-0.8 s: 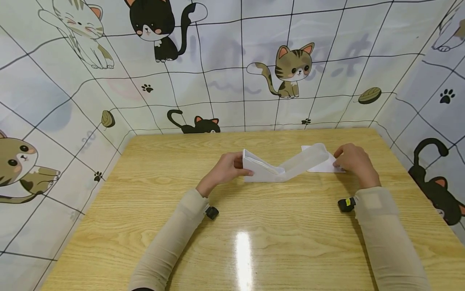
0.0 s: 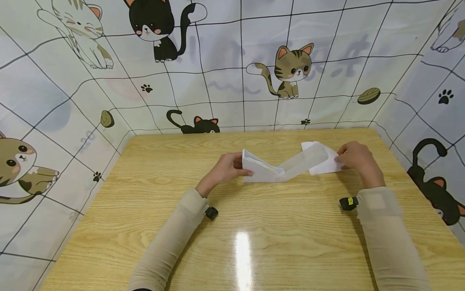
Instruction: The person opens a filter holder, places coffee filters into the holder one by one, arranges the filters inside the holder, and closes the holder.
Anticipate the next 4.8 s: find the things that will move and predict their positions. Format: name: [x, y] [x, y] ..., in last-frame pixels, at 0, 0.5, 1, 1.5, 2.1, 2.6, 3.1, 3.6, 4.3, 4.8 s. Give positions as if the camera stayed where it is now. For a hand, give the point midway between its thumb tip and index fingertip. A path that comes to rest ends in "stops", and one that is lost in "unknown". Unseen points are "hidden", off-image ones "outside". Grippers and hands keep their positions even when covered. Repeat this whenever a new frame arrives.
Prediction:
white paper coffee filter: [320, 159] [322, 156] [324, 151] [326, 145] [326, 138] [323, 131] [319, 124] [308, 124] [277, 142] [266, 149]
right hand: [341, 158] [343, 155] [346, 150] [348, 146] [349, 140] [348, 132] [345, 126] [334, 128] [301, 143] [289, 149]

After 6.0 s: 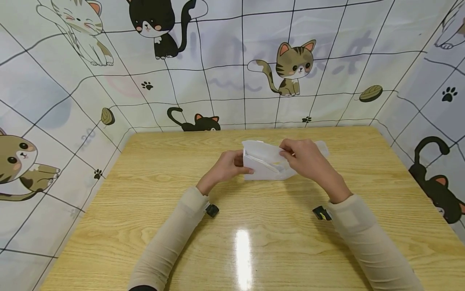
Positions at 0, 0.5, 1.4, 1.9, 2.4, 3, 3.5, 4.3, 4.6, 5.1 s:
white paper coffee filter: [262, 153] [260, 154] [258, 156] [258, 159] [258, 162] [258, 166] [258, 165] hidden hidden hidden
translucent hinged filter holder lid: [320, 149] [320, 149] [320, 149] [320, 149] [320, 149] [320, 149] [320, 149] [320, 149] [311, 163] [306, 163]
right hand: [283, 154] [281, 156] [277, 158] [276, 159] [275, 161] [274, 164] [277, 165] [318, 135] [324, 139] [325, 150]

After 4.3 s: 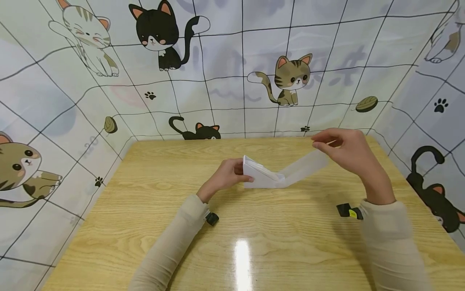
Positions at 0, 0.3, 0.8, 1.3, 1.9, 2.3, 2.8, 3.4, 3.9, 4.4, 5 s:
translucent hinged filter holder lid: [304, 167] [307, 167] [303, 168] [302, 167] [300, 166] [297, 165] [292, 164] [287, 163] [285, 163] [282, 164] [278, 164]
right hand: [316, 142] [322, 147] [323, 158] [321, 157] [317, 154] [312, 152] [301, 150] [293, 149] [287, 150] [283, 150] [276, 152]

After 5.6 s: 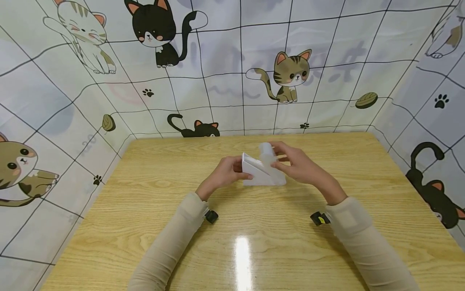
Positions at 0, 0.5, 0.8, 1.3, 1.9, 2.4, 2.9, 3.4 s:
translucent hinged filter holder lid: [271, 162] [267, 163] [266, 164] [263, 164] [260, 165] [259, 165] [259, 166] hidden
right hand: [272, 154] [269, 159] [267, 160] [266, 162] stops

